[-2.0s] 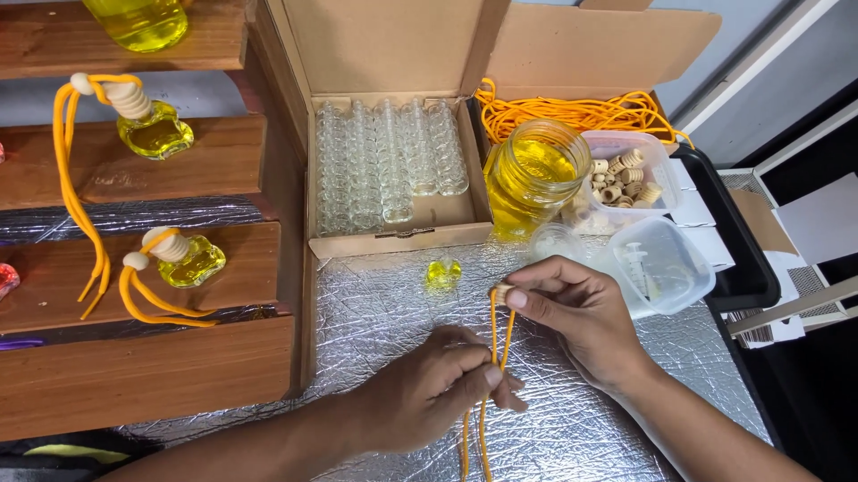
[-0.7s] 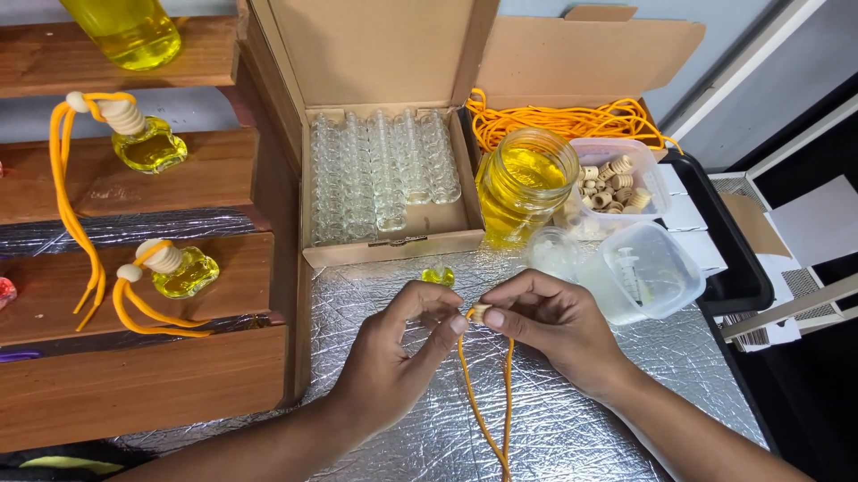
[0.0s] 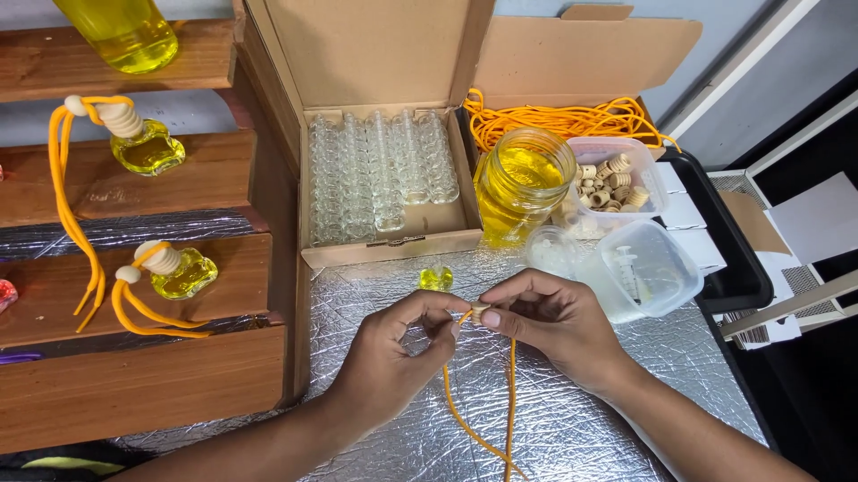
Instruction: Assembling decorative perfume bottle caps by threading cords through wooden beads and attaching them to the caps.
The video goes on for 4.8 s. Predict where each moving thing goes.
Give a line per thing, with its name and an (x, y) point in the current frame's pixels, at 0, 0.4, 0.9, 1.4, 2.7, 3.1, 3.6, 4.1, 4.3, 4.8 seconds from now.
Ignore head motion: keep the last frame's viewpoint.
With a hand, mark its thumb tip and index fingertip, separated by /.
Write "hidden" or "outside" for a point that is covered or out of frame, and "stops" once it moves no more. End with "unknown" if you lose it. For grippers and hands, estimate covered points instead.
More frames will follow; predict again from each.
wooden bottle cap: (480, 315) (481, 312) (478, 320) (471, 358) (487, 298) (492, 293) (505, 276) (505, 274) (503, 274) (482, 304)
orange cord: (464, 319) (465, 318) (464, 320) (458, 371) (479, 308) (484, 304) (495, 288) (495, 287) (493, 288) (464, 309)
left hand: (457, 340)/(469, 311) (456, 339)/(471, 311) (456, 323)/(470, 287) (466, 352)/(499, 324) (492, 406)/(502, 418) (496, 439)/(508, 439) (499, 467)/(506, 459) outside outside (445, 319)/(448, 312)
right hand: (486, 323)/(482, 302) (488, 321)/(484, 301) (488, 331)/(483, 311) (483, 366)/(481, 348) (497, 309)/(497, 294) (501, 302)/(501, 286) (515, 287)/(513, 271) (516, 284)/(513, 269) (514, 284)/(511, 269) (489, 306)/(484, 289)

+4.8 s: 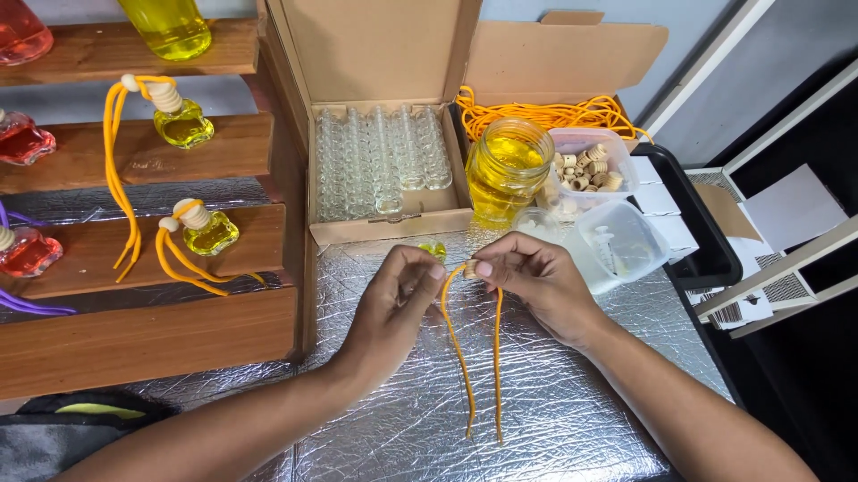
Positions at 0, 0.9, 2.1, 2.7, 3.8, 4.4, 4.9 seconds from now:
wooden bottle cap: (473, 269) (465, 280) (461, 306) (471, 296) (491, 263) stops
orange cord: (457, 272) (454, 280) (446, 322) (465, 310) (482, 272) stops
left hand: (440, 278)/(443, 276) (445, 289)/(457, 278) (448, 296)/(452, 294) (470, 308)/(468, 299) (498, 395)/(502, 402) (491, 448)/(488, 447) (496, 441)/(494, 441)
right hand: (479, 269)/(475, 256) (472, 282)/(467, 266) (465, 309)/(462, 292) (479, 302)/(475, 286) (502, 269)/(497, 254) stops

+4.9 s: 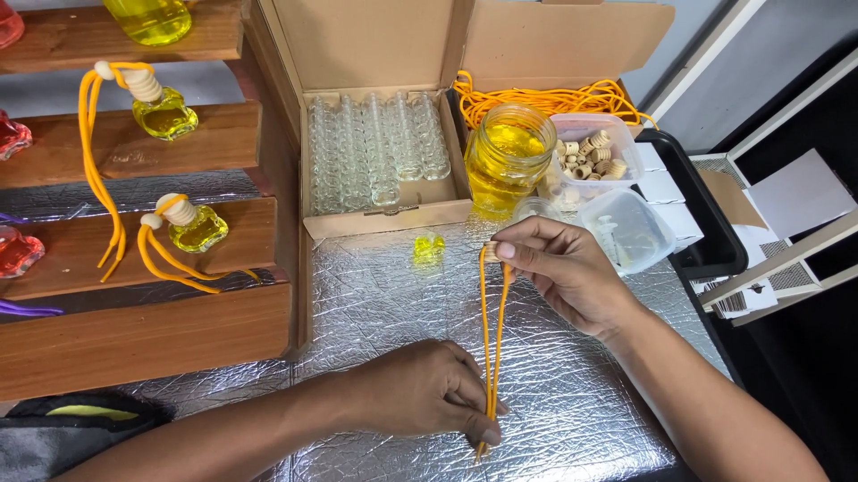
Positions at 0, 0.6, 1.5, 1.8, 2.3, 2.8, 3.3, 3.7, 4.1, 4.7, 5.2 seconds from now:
wooden bottle cap: (492, 252) (464, 286) (475, 256) (475, 259) stops
orange cord: (483, 261) (449, 292) (457, 254) stops
small yellow perfume bottle: (428, 248) (428, 248) (464, 293) (466, 294) (462, 285) stops
left hand: (496, 439)/(494, 438) (427, 275)/(423, 232) (467, 315)/(460, 294) (472, 308)/(473, 295) (455, 287)/(471, 279) (447, 284)/(471, 276) (450, 285)/(469, 272) (453, 287)/(470, 271) (464, 296)/(466, 268) (452, 292)/(467, 278) (453, 289)/(460, 271)
right hand: (504, 257)/(496, 240) (469, 291)/(462, 271) (482, 265)/(481, 248) (483, 269)/(481, 250) (471, 275)/(469, 249) (471, 277)/(470, 249) (475, 279)/(471, 252) (471, 282)/(468, 253) (472, 278)/(475, 250) stops

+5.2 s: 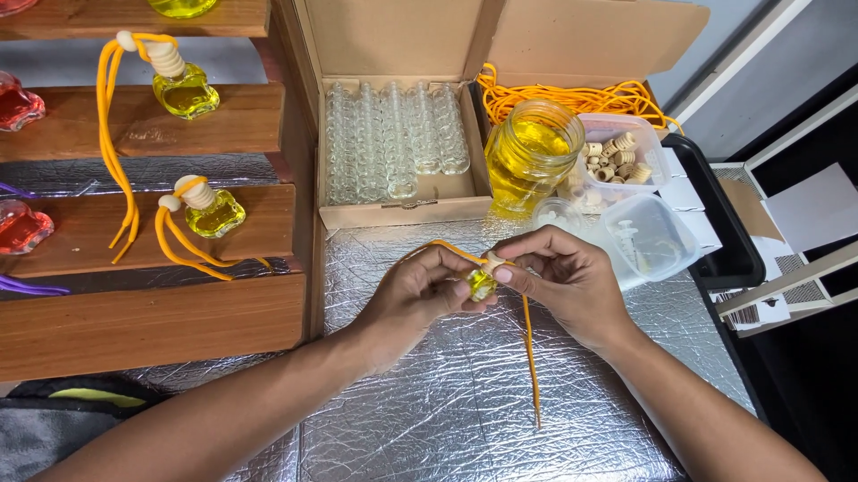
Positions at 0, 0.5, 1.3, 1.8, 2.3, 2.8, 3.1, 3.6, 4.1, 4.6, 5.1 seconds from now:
wooden bottle cap: (493, 265) (491, 266) (490, 270) (495, 269) (497, 276) (500, 279) (495, 283) (481, 289) (488, 277) (499, 281) (504, 290)
orange cord: (477, 260) (475, 263) (472, 266) (478, 268) (481, 270) (483, 274) (479, 279) (484, 301) (473, 283) (482, 276) (487, 284)
small yellow perfume bottle: (480, 284) (477, 282) (479, 293) (479, 288) (480, 296) (487, 302) (487, 308) (482, 316) (471, 301) (480, 302) (489, 312)
left hand: (472, 289)/(479, 271) (485, 304)/(481, 270) (471, 280)/(489, 282) (470, 281)/(489, 281) (470, 286)/(493, 282) (476, 295)/(502, 290) (481, 303)/(511, 299) (489, 324)/(490, 306) (465, 284)/(491, 282) (469, 285)/(506, 283) (477, 303)/(509, 312)
right hand: (497, 276)/(500, 252) (491, 280)/(492, 255) (490, 281)/(480, 252) (496, 281)/(484, 254) (495, 284)/(479, 263) (503, 282)/(484, 272) (500, 287)/(477, 276) (495, 290)/(496, 291) (489, 302)/(479, 231) (493, 295)/(479, 277) (496, 303)/(490, 293)

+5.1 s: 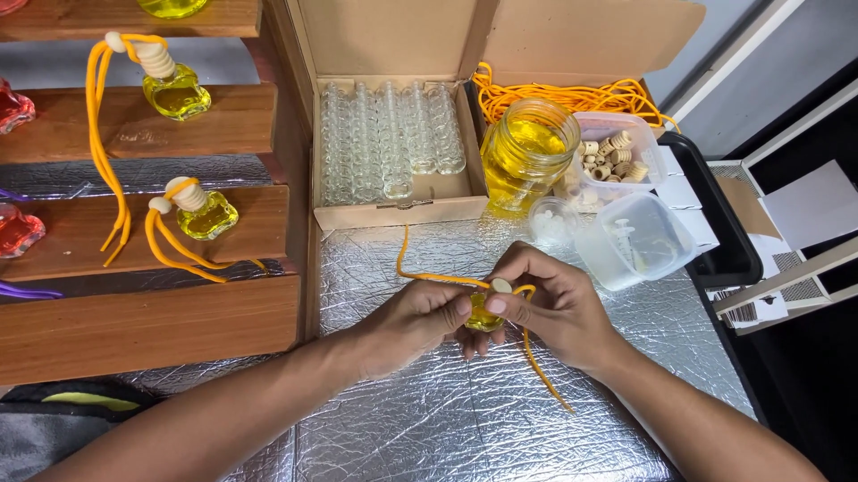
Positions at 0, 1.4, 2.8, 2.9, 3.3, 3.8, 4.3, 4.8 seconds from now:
wooden bottle cap: (499, 289) (492, 279) (482, 270) stops
orange cord: (481, 284) (476, 277) (465, 266) stops
small yellow perfume bottle: (484, 312) (469, 295) (471, 283) stops
left hand: (472, 303)/(505, 312) (495, 322)/(487, 292) (399, 366)/(461, 383) (388, 385)/(442, 406) (399, 396)/(437, 395) (457, 315)/(465, 317) (474, 316)/(473, 319) (477, 328)/(481, 318)
right hand: (490, 303)/(484, 293) (487, 297)/(478, 279) (531, 381)/(522, 388) (542, 383)/(533, 395) (516, 369)/(525, 371) (487, 324)/(493, 328) (480, 311)/(479, 311) (482, 325)/(485, 318)

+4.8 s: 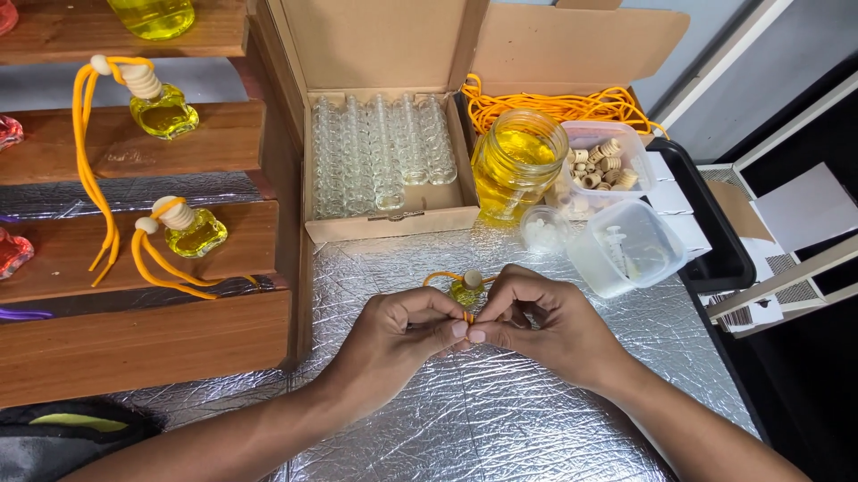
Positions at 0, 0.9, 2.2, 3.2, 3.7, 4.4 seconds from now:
orange cord: (456, 276) (454, 276) (459, 268) (454, 256) stops
left hand: (468, 338)/(472, 328) (470, 341)/(478, 330) (476, 340)/(479, 344) (474, 323)/(475, 329) (456, 304)/(463, 315) (455, 312)/(459, 323)
right hand: (473, 336)/(475, 329) (478, 331)/(474, 315) (689, 98)/(717, 147) (598, 149)/(599, 135) (471, 314)/(471, 284) (471, 318)/(471, 284)

